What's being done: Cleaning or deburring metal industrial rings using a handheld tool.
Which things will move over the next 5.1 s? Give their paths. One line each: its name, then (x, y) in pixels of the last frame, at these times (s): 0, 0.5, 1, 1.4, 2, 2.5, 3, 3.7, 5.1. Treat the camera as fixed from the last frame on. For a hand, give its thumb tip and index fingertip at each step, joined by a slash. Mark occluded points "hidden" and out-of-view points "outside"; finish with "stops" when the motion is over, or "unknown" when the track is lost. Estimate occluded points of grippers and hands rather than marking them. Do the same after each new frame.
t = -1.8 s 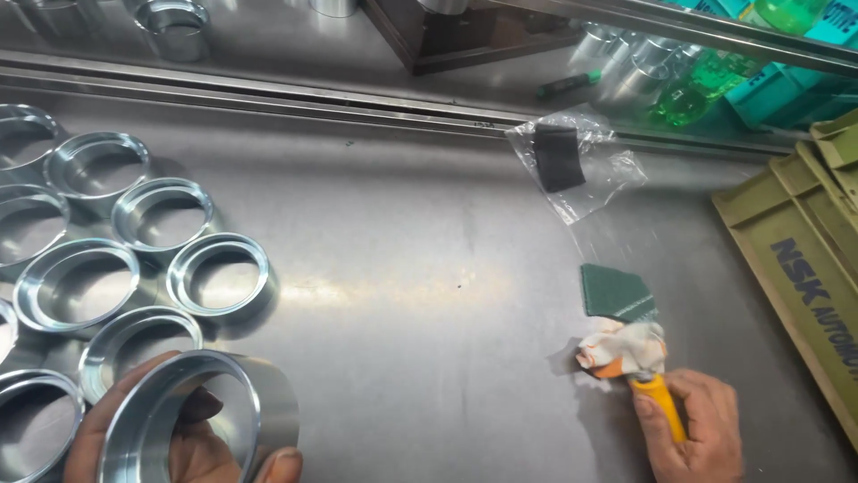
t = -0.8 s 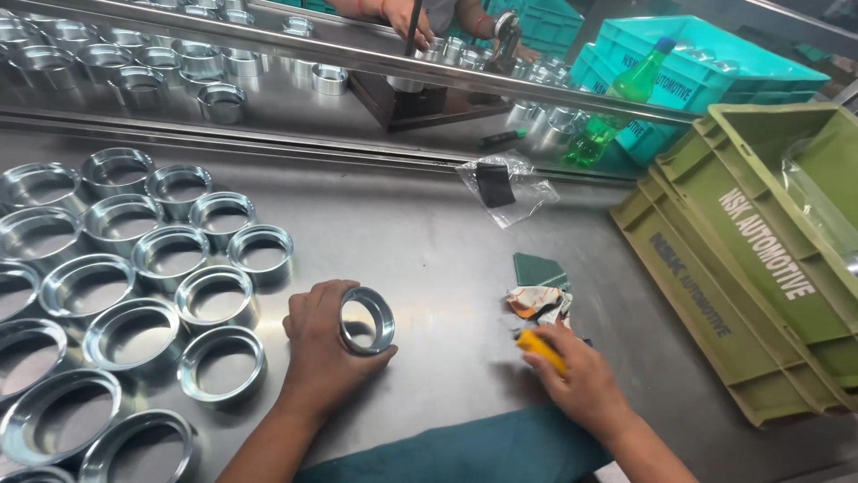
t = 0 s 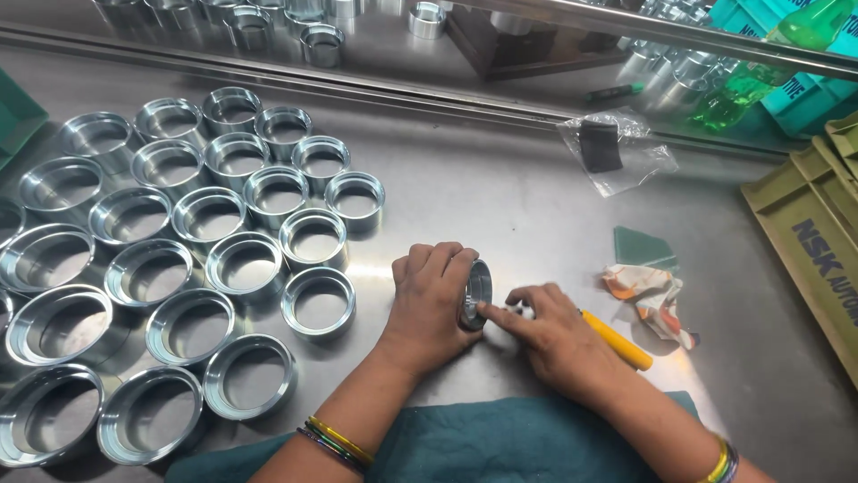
yellow-handled deburring tool: (614, 341) (602, 324) (590, 309) (519, 285) (512, 272) (502, 320) (566, 303) (541, 267) (621, 282)
left hand: (478, 318)/(473, 252) (480, 327)/(479, 253) (478, 323)/(476, 253) (479, 321)/(476, 255) (481, 318)/(477, 255) (500, 317)/(481, 253) (480, 326)/(482, 255) (476, 312)/(474, 251) (511, 317)/(476, 252)
right hand: (527, 333)/(479, 307) (566, 305)/(545, 280) (587, 308)/(564, 293) (515, 299)/(508, 275) (514, 283)/(503, 248) (495, 326)/(508, 325) (559, 311)/(551, 289) (540, 285)/(533, 290) (523, 289)/(486, 288)

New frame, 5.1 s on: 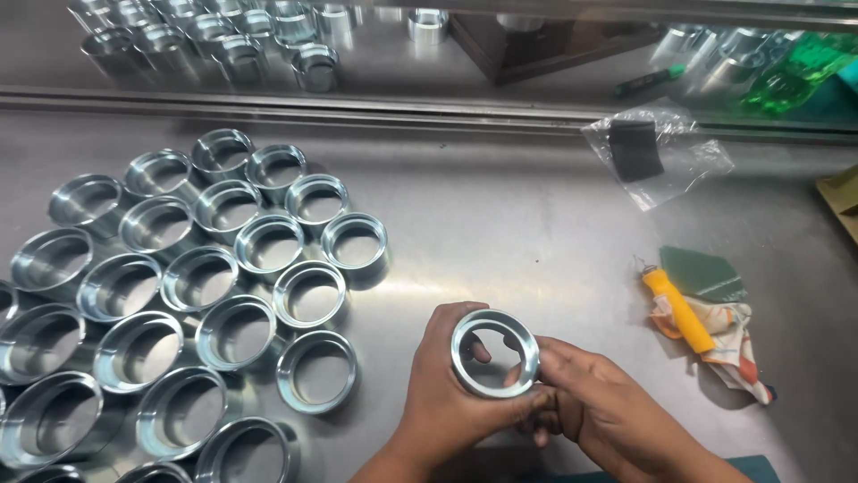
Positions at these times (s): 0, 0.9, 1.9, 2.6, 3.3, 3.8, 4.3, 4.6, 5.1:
shiny metal ring: (495, 354) (502, 401) (483, 424) (420, 425) (472, 235) (510, 213) stops
shiny metal ring: (354, 246) (354, 246) (354, 246) (354, 246) (354, 246) (405, 310) (426, 311) (449, 312) (461, 319)
yellow-handled deburring tool: (677, 310) (677, 310) (677, 310) (677, 310) (677, 310) (751, 295) (787, 300) stops
green abrasive pad: (700, 274) (700, 274) (700, 274) (700, 274) (700, 274) (794, 284) (824, 281) stops
left hand: (541, 399)/(493, 314) (481, 402)/(496, 340) (492, 402)/(487, 327) (392, 308)/(440, 300) (426, 324)/(392, 276) (441, 336)/(419, 316) (441, 343)/(423, 306) (446, 359)/(434, 307) (466, 358)/(448, 308)
right hand: (554, 355)/(509, 346) (503, 314)/(467, 309) (501, 340)/(474, 307) (489, 388)/(476, 345) (476, 254)/(469, 240) (720, 310)/(711, 277) (493, 270)/(461, 274) (481, 282)/(426, 316) (457, 360)/(456, 274)

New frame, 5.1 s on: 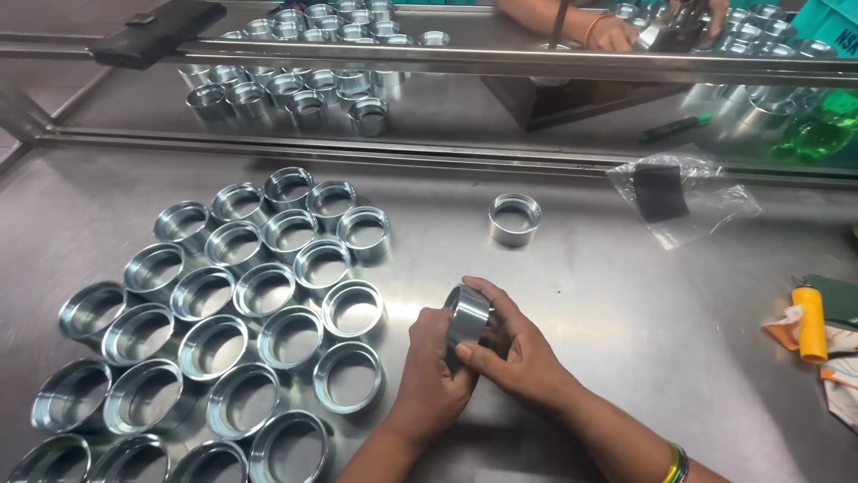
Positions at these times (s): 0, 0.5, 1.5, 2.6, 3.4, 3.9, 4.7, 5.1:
shiny metal ring: (468, 318) (469, 328) (461, 324) (445, 274) (484, 201) stops
shiny metal ring: (351, 311) (351, 311) (351, 311) (351, 311) (434, 310) (480, 331) (471, 325) (470, 330)
left hand: (474, 356)/(459, 310) (477, 372)/(475, 320) (454, 337)/(458, 315) (427, 312)/(379, 273) (442, 345)/(440, 311) (471, 376)/(476, 315) (472, 370)/(469, 317) (473, 367)/(466, 316)
right hand: (462, 352)/(467, 280) (463, 331)/(457, 291) (489, 286)/(463, 309) (459, 313)/(450, 299) (487, 277)/(455, 306) (490, 284)/(449, 311) (469, 323)/(461, 282) (472, 311)/(453, 293)

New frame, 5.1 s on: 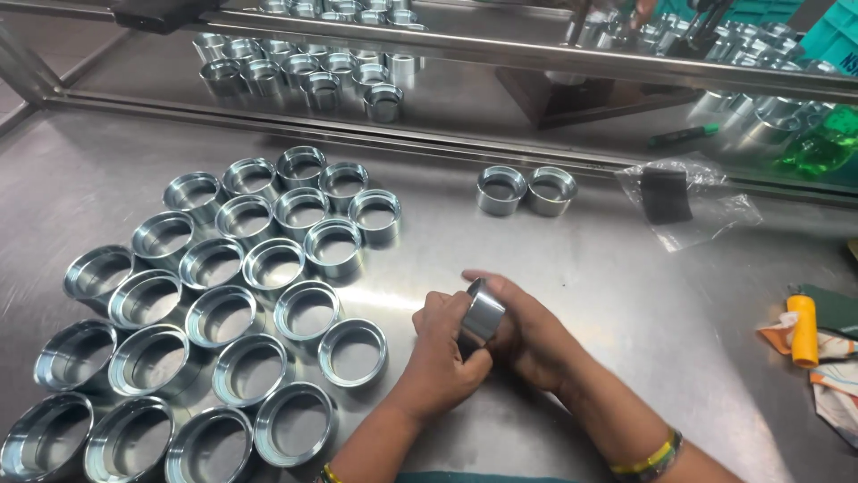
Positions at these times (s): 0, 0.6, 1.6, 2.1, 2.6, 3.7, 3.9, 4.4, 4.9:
shiny metal ring: (481, 313) (466, 315) (421, 202) (441, 188) stops
shiny metal ring: (374, 215) (374, 215) (411, 263) (430, 288) (482, 300) (457, 312) (455, 310) (455, 318) (430, 312)
left hand: (481, 349)/(478, 300) (428, 290)/(451, 300) (427, 294)/(369, 252) (441, 291)/(395, 254) (468, 335)/(458, 310) (455, 355)/(455, 310) (452, 354)/(449, 300) (452, 355)/(446, 295) (385, 299)/(410, 306)
right hand: (486, 293)/(466, 277) (483, 289)/(472, 301) (422, 219)/(419, 210) (363, 323)/(368, 293) (501, 261)/(492, 253) (454, 313)/(450, 277) (462, 301)/(443, 291) (471, 287)/(443, 289) (469, 302)/(449, 318)

